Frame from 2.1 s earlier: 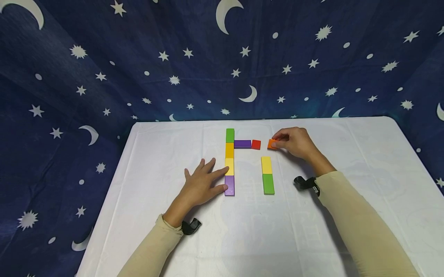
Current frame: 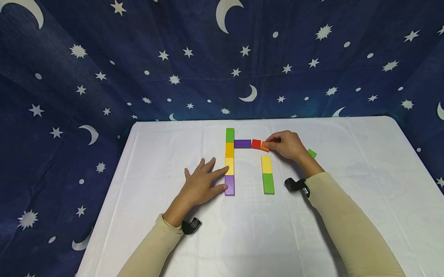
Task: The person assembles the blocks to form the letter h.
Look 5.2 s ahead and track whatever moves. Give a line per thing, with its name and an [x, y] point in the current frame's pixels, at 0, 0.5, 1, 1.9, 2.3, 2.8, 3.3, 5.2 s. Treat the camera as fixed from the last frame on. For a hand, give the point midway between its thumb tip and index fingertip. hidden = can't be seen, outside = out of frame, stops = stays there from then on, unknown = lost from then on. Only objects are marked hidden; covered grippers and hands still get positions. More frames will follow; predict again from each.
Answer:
small green square block: [312, 154] [312, 154] [312, 154] [312, 154] [312, 154] [312, 154] [312, 154] [302, 155]
right hand: [268, 144] [268, 143] [269, 144] [268, 144] [268, 144] [278, 136] [298, 143] [304, 151]

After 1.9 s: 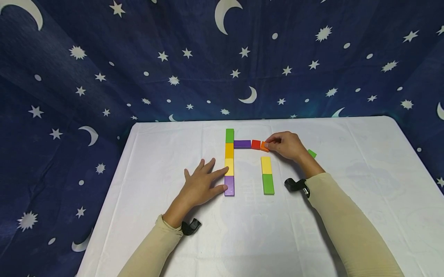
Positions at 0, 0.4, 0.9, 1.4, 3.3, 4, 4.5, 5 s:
small green square block: [312, 154] [312, 154] [312, 154] [312, 154] [302, 155] [284, 153] [275, 150] [267, 151]
right hand: [268, 144] [268, 144] [278, 136] [298, 144] [304, 152] [287, 149] [277, 147] [270, 147]

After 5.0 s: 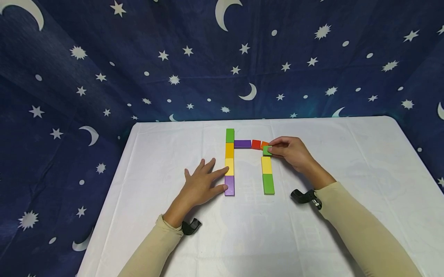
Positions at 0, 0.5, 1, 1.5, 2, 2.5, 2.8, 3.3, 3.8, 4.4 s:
right hand: [271, 147] [269, 149] [271, 153] [270, 153] [272, 153] [269, 160] [271, 160] stops

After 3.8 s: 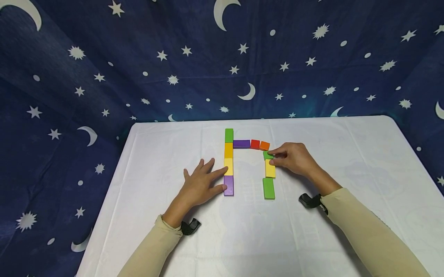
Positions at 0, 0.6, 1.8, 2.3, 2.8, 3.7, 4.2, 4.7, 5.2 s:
right hand: [273, 159] [272, 159] [272, 169] [273, 168] [273, 169] [272, 185] [273, 186] [274, 188] [276, 188]

